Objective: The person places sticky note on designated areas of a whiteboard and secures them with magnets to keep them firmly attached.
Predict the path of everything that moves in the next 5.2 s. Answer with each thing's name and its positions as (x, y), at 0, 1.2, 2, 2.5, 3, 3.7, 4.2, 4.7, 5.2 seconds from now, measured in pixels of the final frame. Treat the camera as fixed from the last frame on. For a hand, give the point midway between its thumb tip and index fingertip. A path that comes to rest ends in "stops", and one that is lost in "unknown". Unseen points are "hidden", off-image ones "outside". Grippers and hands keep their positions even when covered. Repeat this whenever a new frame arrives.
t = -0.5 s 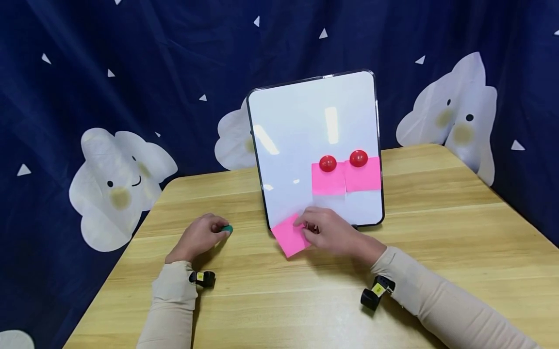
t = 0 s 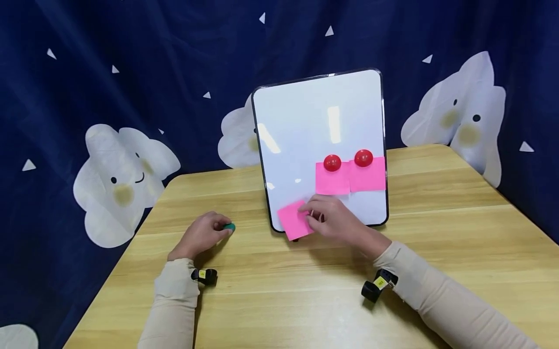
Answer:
pink sticky note: (296, 220) (295, 187) (297, 184) stops
green round magnet: (229, 227) (229, 227) (229, 227) (229, 227) (229, 227) (229, 227) (230, 221) (234, 214) (237, 209)
left hand: (229, 229) (229, 229) (229, 229) (229, 229) (229, 229) (229, 228) (230, 222) (234, 216) (237, 212)
right hand: (301, 217) (302, 187) stops

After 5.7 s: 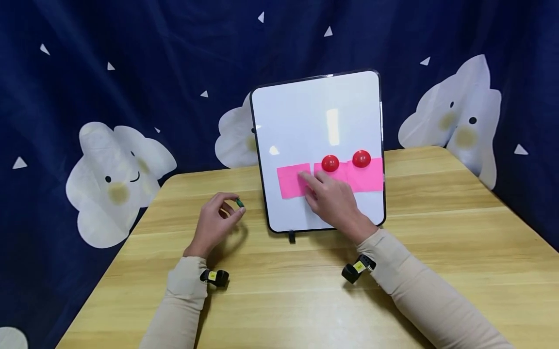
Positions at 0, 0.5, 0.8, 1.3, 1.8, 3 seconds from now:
green round magnet: (240, 204) (248, 194) (250, 188) (261, 182) (272, 174) (290, 164)
left hand: (240, 204) (246, 195) (250, 189) (262, 183) (272, 175) (291, 164)

